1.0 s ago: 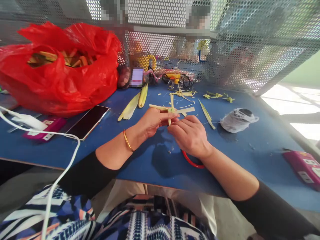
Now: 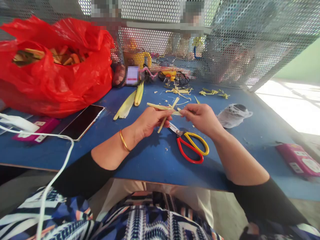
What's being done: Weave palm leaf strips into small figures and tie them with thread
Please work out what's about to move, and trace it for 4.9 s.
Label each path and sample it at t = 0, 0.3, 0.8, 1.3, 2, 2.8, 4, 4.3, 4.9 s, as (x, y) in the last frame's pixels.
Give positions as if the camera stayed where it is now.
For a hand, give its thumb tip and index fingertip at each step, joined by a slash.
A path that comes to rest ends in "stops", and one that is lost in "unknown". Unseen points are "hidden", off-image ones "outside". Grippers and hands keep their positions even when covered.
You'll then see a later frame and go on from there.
cross-shaped woven palm leaf figure: (170, 111) (172, 117) (174, 119) (176, 125) (169, 104) (170, 108) (173, 119) (173, 122) (177, 130)
left hand: (174, 110)/(174, 113) (177, 115)/(179, 120) (182, 116)/(181, 122) (184, 127)/(179, 136) (173, 106)/(174, 104) (176, 110)/(172, 113) (179, 118)/(177, 123) (180, 117)/(178, 124) (183, 126)/(175, 133)
right hand: (181, 110)/(183, 119) (175, 109)/(177, 118) (183, 103)/(185, 111) (174, 114)/(176, 120) (169, 117)/(172, 123) (172, 115)/(174, 121) (175, 109)/(178, 116) (188, 99)/(183, 107) (175, 111)/(177, 117)

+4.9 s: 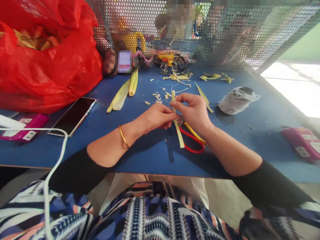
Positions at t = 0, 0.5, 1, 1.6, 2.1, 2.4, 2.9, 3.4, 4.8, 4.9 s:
cross-shaped woven palm leaf figure: (176, 120) (167, 100) (165, 100) (176, 84) (167, 96) (170, 93) (164, 98) (172, 108) (170, 100) (170, 100)
left hand: (183, 115)/(174, 123) (175, 99)/(171, 101) (174, 100)/(168, 100) (169, 94)/(174, 83) (174, 95)/(170, 96) (173, 97)/(173, 88) (170, 97)/(167, 96) (180, 105)/(178, 108) (171, 101)/(172, 102) (171, 99)/(172, 101)
right hand: (173, 99)/(175, 105) (170, 104)/(176, 112) (174, 103)/(172, 107) (178, 94)/(177, 105) (172, 103)/(179, 113) (179, 96)/(182, 108) (171, 103)/(178, 115) (178, 92)/(182, 101) (174, 102)/(173, 108) (173, 102)/(174, 109)

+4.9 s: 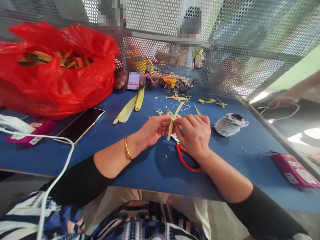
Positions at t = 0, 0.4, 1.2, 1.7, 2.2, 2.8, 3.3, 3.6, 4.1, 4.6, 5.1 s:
cross-shaped woven palm leaf figure: (173, 119) (173, 116) (168, 115) (175, 120) (175, 118) (172, 118) (174, 119) (174, 121) (174, 122) (176, 124) (180, 130)
left hand: (174, 118)/(175, 120) (177, 120)/(175, 119) (171, 116)/(169, 117) (182, 123)/(177, 124) (181, 122)/(175, 123) (177, 123)/(172, 120) (180, 123)/(172, 120) (178, 124)/(172, 121) (176, 126)/(172, 123) (175, 126)/(173, 125) (181, 136)/(178, 133)
right hand: (176, 121)/(175, 127) (171, 126)/(169, 130) (178, 122)/(176, 113) (180, 119)/(179, 124) (178, 122)/(180, 121) (173, 122)/(174, 121) (179, 116)/(181, 121) (177, 121)/(180, 127) (178, 125)/(179, 129) (177, 122)/(178, 121) (180, 118)/(180, 122)

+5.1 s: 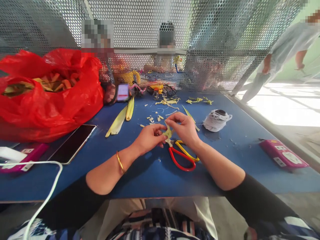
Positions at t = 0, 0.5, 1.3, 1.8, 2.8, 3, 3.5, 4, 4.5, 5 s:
cross-shaped woven palm leaf figure: (167, 133) (168, 136) (156, 120) (155, 119) (158, 122) (158, 124) (164, 134) (167, 140) (157, 117) (157, 120)
left hand: (170, 138)/(167, 136) (181, 142)/(168, 147) (163, 117)/(161, 124) (162, 119)/(162, 120) (164, 123)/(160, 125) (165, 123)/(161, 126) (167, 132)/(168, 136) (172, 139)/(172, 145) (162, 120)/(162, 118) (162, 122)/(161, 120)
right hand: (166, 121)/(167, 126) (161, 125)/(164, 129) (152, 129)/(154, 134) (156, 130)/(158, 135) (162, 126)/(167, 131) (163, 122)/(167, 127) (164, 121)/(169, 128) (160, 126)/(166, 130) (159, 126)/(161, 132) (156, 128)/(163, 135)

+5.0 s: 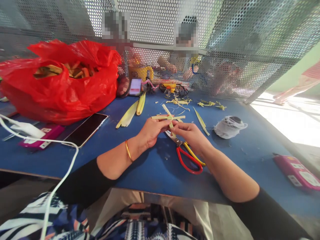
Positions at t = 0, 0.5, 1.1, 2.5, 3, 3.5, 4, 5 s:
cross-shaped woven palm leaf figure: (170, 118) (171, 124) (173, 127) (176, 133) (171, 118) (171, 118) (181, 124) (170, 124)
left hand: (174, 122)/(174, 119) (180, 126)/(172, 128) (178, 120)/(175, 129) (181, 132)/(180, 135) (172, 122)/(173, 117) (177, 123)/(176, 118) (178, 116)/(182, 123) (174, 124)/(170, 123)
right hand: (168, 126)/(174, 135) (172, 128)/(176, 134) (175, 118)/(179, 126) (176, 120)/(180, 128) (168, 128)/(171, 136) (176, 118)/(178, 127) (182, 115)/(188, 123) (171, 126)/(174, 134)

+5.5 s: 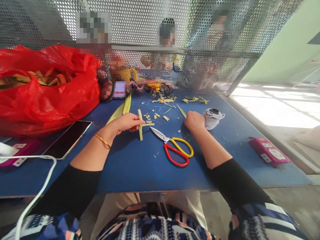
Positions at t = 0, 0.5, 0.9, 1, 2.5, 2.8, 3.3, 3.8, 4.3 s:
cross-shaped woven palm leaf figure: (141, 125) (141, 116) (143, 120) (146, 119) (140, 115) stops
narrow pointed palm leaf strip: (183, 113) (184, 113) (182, 111) (181, 110) (162, 121) (162, 120) (166, 120) (156, 114) (158, 117)
left hand: (148, 125)/(141, 127) (141, 118)/(141, 118) (147, 118)/(143, 120) (145, 115)/(140, 114) (162, 122)/(162, 122) (165, 123)/(162, 123) (167, 129)/(169, 125) (161, 124)/(162, 115) (161, 125)/(163, 116)
right hand: (190, 119)/(187, 119) (190, 117)/(189, 116) (185, 108)/(183, 107) (181, 107)/(181, 106) (159, 118)/(164, 120) (163, 118)/(166, 120) (167, 114)/(169, 112) (162, 122)/(156, 124) (159, 122)/(158, 124)

